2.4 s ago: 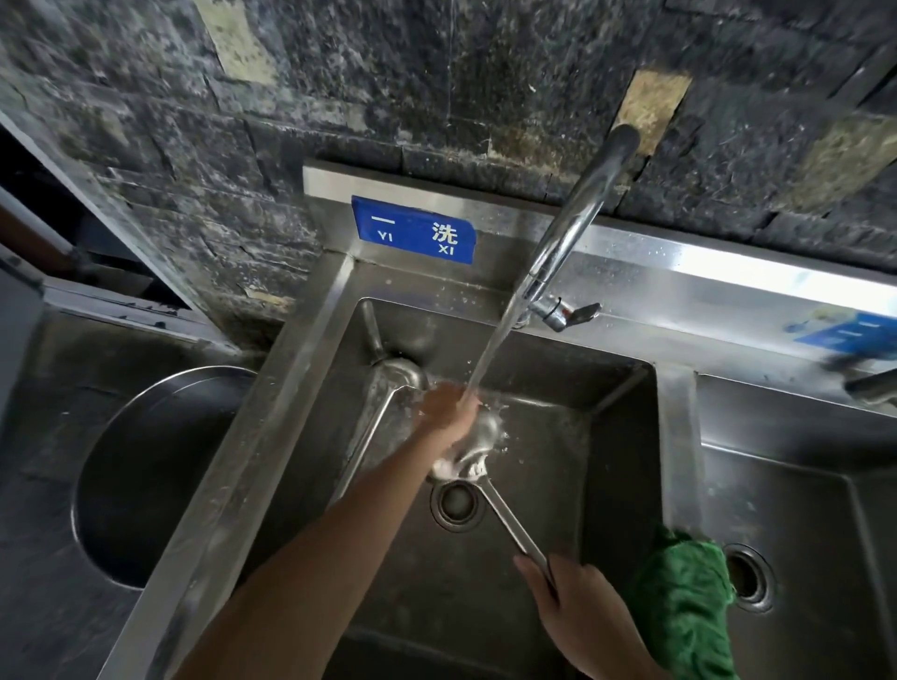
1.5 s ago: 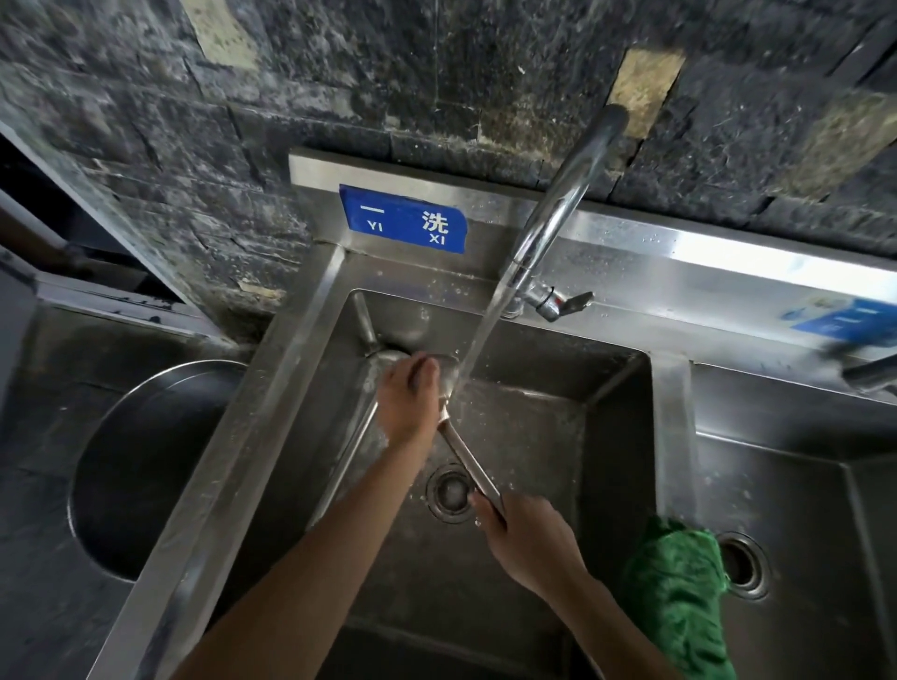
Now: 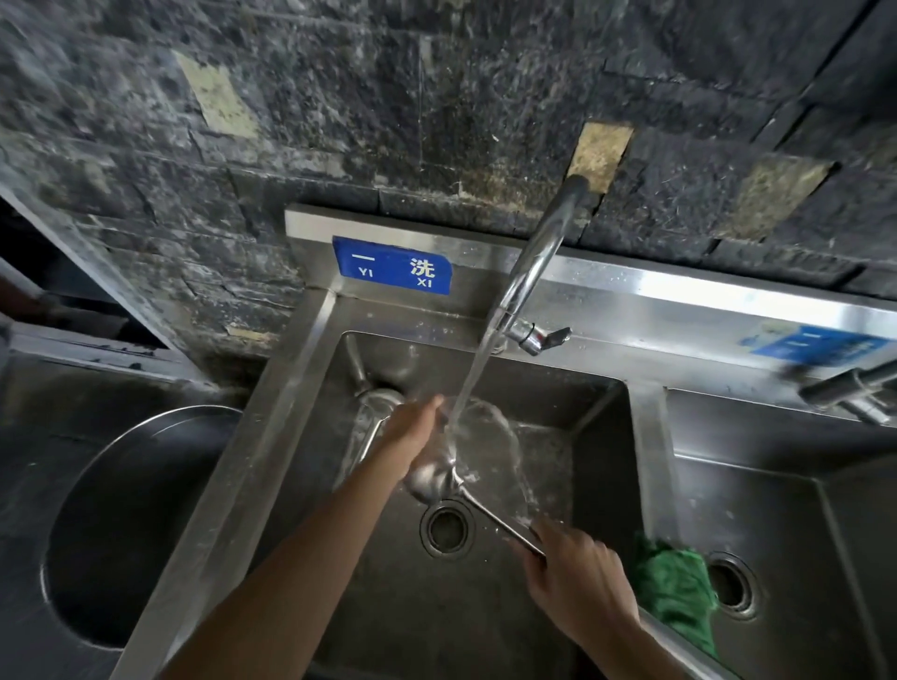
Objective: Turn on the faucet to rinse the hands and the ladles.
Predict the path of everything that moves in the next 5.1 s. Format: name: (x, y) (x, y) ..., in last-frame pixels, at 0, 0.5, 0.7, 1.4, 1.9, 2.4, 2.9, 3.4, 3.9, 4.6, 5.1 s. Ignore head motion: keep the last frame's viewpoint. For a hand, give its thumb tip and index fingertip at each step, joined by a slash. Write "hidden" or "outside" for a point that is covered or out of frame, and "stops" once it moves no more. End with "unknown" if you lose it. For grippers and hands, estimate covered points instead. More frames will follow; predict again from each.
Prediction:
steel ladle with brown wooden handle: (526, 541) (543, 533) (524, 514) (507, 592) (493, 546) (462, 479) (556, 533) (564, 538) (559, 559) (570, 546) (563, 547)
left hand: (436, 395)/(440, 419) (436, 401)/(454, 419) (445, 397)/(464, 409) (437, 439)/(418, 426) (438, 405)/(453, 422) (423, 423)/(428, 439) (516, 440)/(517, 456) (549, 459)/(534, 444) (564, 552)/(574, 569) (563, 559)/(568, 566) (470, 318)/(482, 303)
right hand: (513, 540)/(531, 534) (523, 524)/(544, 523) (510, 514)/(524, 513) (489, 538)/(477, 559) (469, 497)/(465, 515) (430, 456)/(445, 480) (553, 540)/(553, 522) (563, 520)/(573, 496) (565, 531)/(562, 519) (550, 494)/(562, 484) (564, 331)/(559, 330)

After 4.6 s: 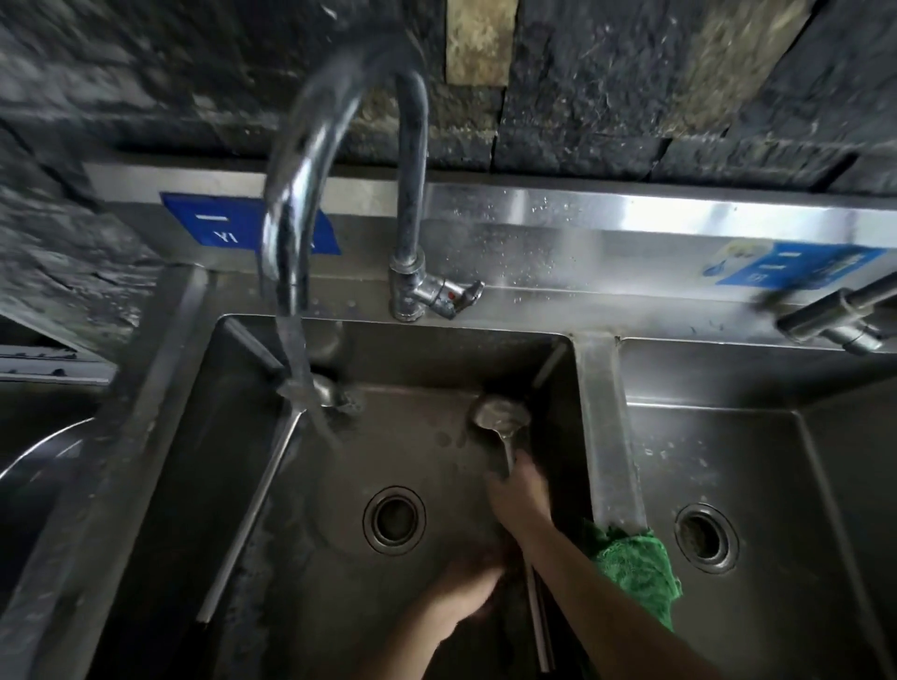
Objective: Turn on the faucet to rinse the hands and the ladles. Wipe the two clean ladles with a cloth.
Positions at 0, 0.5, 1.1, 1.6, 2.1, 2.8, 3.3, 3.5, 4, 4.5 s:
steel ladle with brown wooden handle: (524, 526) (518, 543) stops
green cloth: (634, 572) (634, 572) (634, 572) (634, 572) (634, 572) (634, 572) (634, 572) (634, 572) (624, 617) (638, 624)
left hand: (505, 553)/(513, 559) (344, 284)/(351, 263) (392, 281)/(392, 289) (259, 491)/(270, 481) (231, 623)/(215, 594) (216, 640)/(204, 635) (250, 640)/(214, 612) (357, 619)/(324, 564) (625, 621)/(602, 598) (649, 633)/(638, 610)
right hand: (492, 476)/(509, 460) (471, 286)/(470, 284) (452, 276)/(449, 291) (565, 459)/(575, 439) (592, 582)/(658, 556) (579, 594)/(656, 555) (587, 594)/(656, 557) (606, 600)/(672, 564) (667, 634)/(646, 626) (705, 670)/(692, 628)

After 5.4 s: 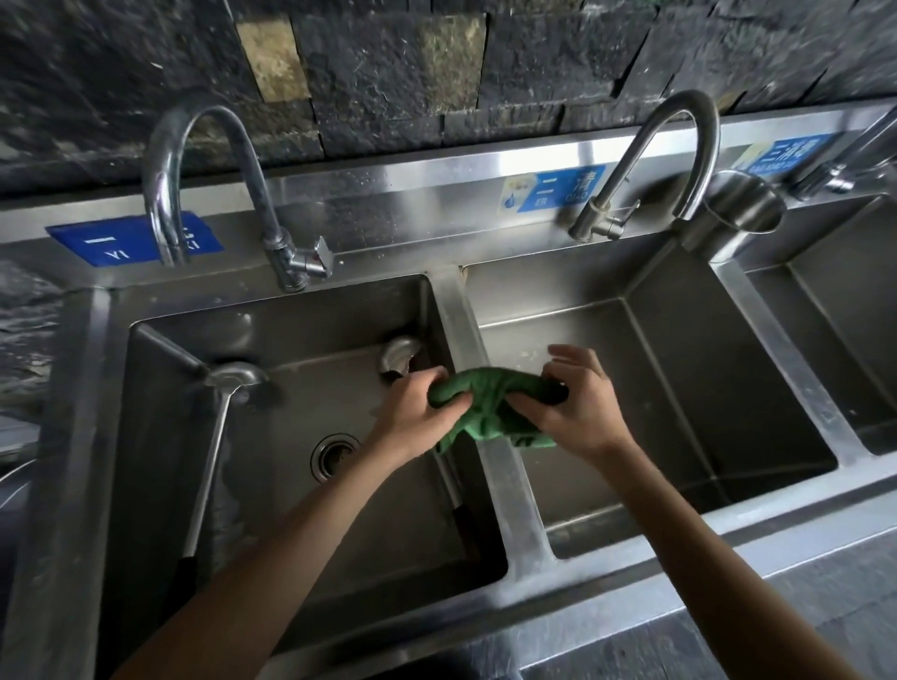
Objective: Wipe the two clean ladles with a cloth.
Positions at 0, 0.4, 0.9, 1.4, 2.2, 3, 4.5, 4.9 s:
steel ladle with brown wooden handle: (443, 465) (443, 465) (443, 465) (413, 455) (312, 454) (123, 505) (164, 427) (77, 440)
green cloth: (491, 404) (472, 374) (433, 411) (413, 438) (201, 678) outside outside outside
left hand: (473, 397)/(459, 401) (407, 367)/(455, 387) (469, 524)/(467, 529) (439, 522)/(440, 525) (298, 656)/outside outside outside/(62, 586) outside/(34, 552)
right hand: (512, 403)/(539, 399) (444, 394)/(485, 375) (443, 419)/(448, 396) (430, 456)/(426, 425) (223, 651)/(231, 606) (106, 508)/(3, 480) outside outside

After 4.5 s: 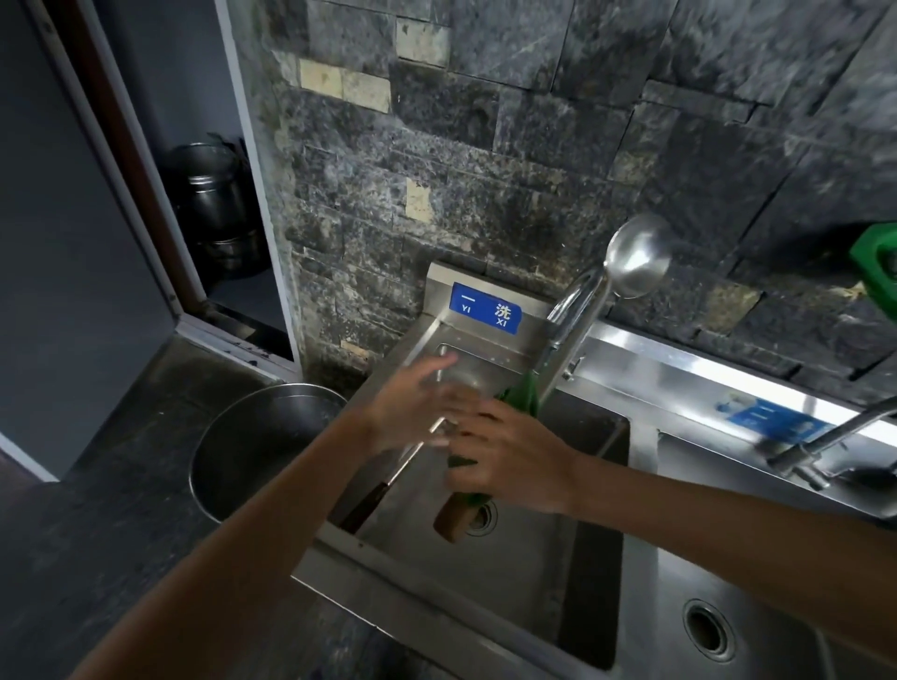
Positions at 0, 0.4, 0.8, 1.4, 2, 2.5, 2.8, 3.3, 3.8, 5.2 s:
steel ladle with brown wooden handle: (547, 372) (523, 355) (483, 346) (498, 383) (504, 418) (507, 385) (500, 400) (488, 402) (472, 383) (487, 391)
green cloth: (510, 414) (489, 440) (508, 478) (604, 400) (567, 286) (549, 252) (572, 283) (599, 294) (610, 259) (614, 242)
left hand: (467, 358)/(487, 400) (536, 345)/(531, 370) (491, 298)/(498, 339) (520, 377)/(519, 385) (522, 416)/(524, 428) (520, 367)/(514, 386) (524, 382)/(513, 397) (508, 389)/(500, 410) (495, 330)/(509, 351) (535, 341)/(519, 370)
right hand: (461, 459)/(458, 468) (444, 466)/(443, 488) (477, 495)/(496, 453) (591, 414)/(609, 359) (593, 314)/(579, 258) (522, 259)/(553, 230) (583, 300)/(581, 262) (596, 308)/(604, 272) (597, 280)/(598, 245) (587, 216)/(599, 195)

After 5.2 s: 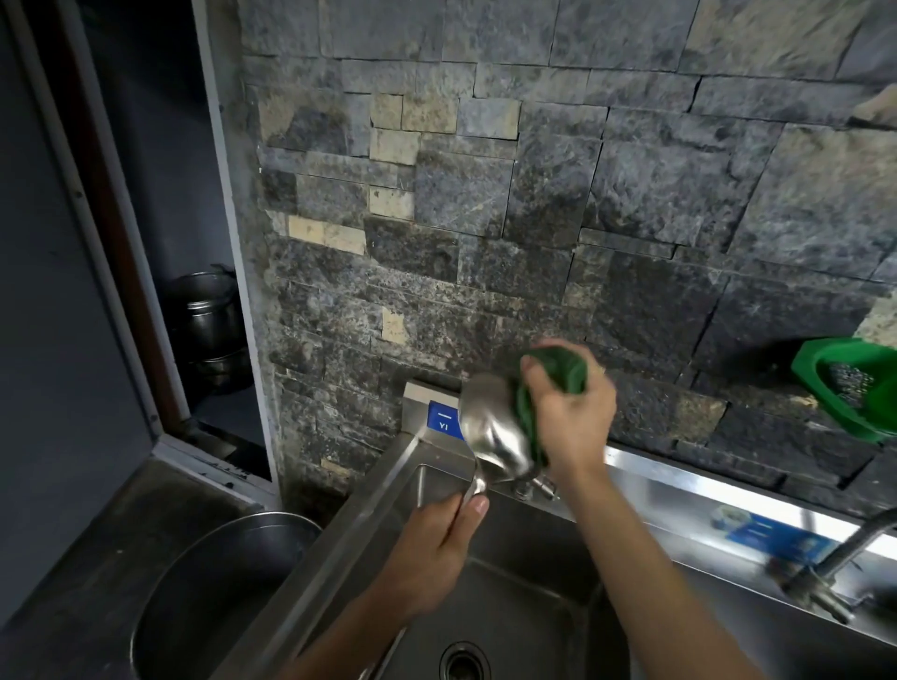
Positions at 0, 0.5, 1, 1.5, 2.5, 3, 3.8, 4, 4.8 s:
steel ladle with brown wooden handle: (442, 547) (423, 546) (406, 553) (390, 590) (373, 605) (375, 559) (418, 555) (382, 555) (443, 607)
green cloth: (549, 390) (521, 408) (514, 432) (571, 427) (597, 441) (504, 567) (506, 506) (538, 552) (568, 487)
left hand: (482, 493)/(471, 524) (469, 489)/(461, 512) (459, 467)/(456, 511) (466, 509)/(443, 560) (488, 549)/(448, 576) (438, 478)/(447, 527) (483, 498)/(488, 519) (439, 487)/(446, 525) (496, 577)/(498, 590)
right hand: (522, 366)/(531, 348) (490, 394)/(498, 369) (502, 400)/(526, 386) (537, 396)/(555, 403) (566, 435)/(605, 417) (501, 559)/(534, 525) (474, 530)/(480, 485) (575, 525)/(553, 516) (521, 493)/(542, 428)

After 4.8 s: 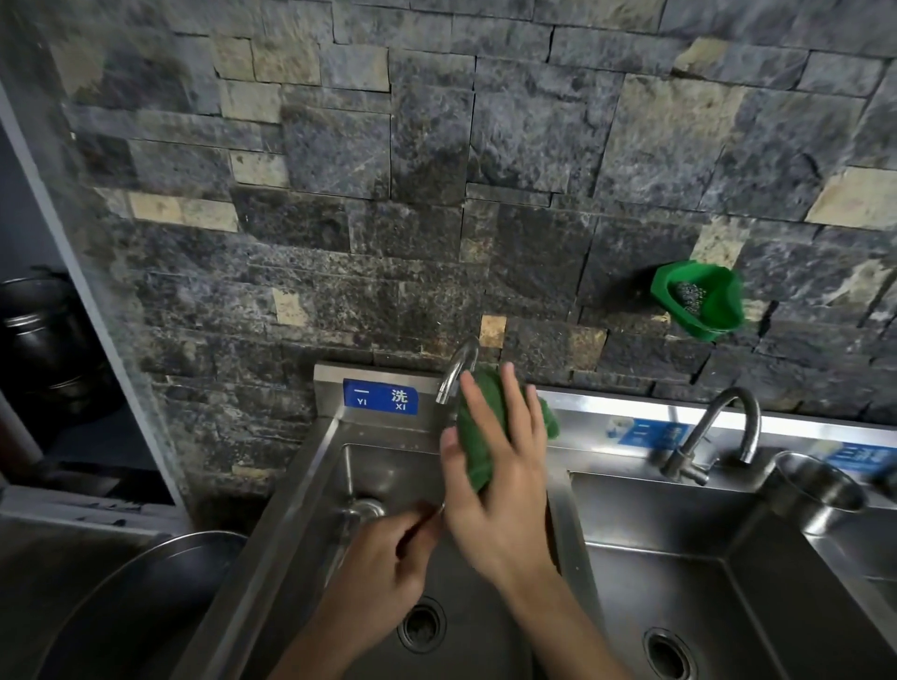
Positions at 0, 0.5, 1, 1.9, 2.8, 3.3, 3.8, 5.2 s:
steel ladle with brown wooden handle: (392, 561) (416, 548) (587, 541) (641, 624) (620, 631) (627, 584) stops
steel ladle with dark handle: (336, 561) (336, 561) (336, 561) (336, 561) (336, 561) (336, 561) (327, 599) (328, 532)
green cloth: (491, 421) (525, 456) (731, 437) (677, 592) (691, 585) (599, 508) (399, 575) (350, 467)
left hand: (438, 521)/(441, 533) (466, 486)/(472, 458) (572, 563)/(570, 592) (633, 615)/(633, 645) (619, 639)/(603, 650) (527, 571)/(529, 589) (298, 679)/outside outside
right hand: (449, 436)/(460, 372) (511, 422)/(516, 395) (697, 443)/(717, 411) (687, 588)/(676, 567) (697, 581)/(685, 558) (607, 516)/(588, 497) (402, 577)/(396, 570) (359, 472)/(331, 475)

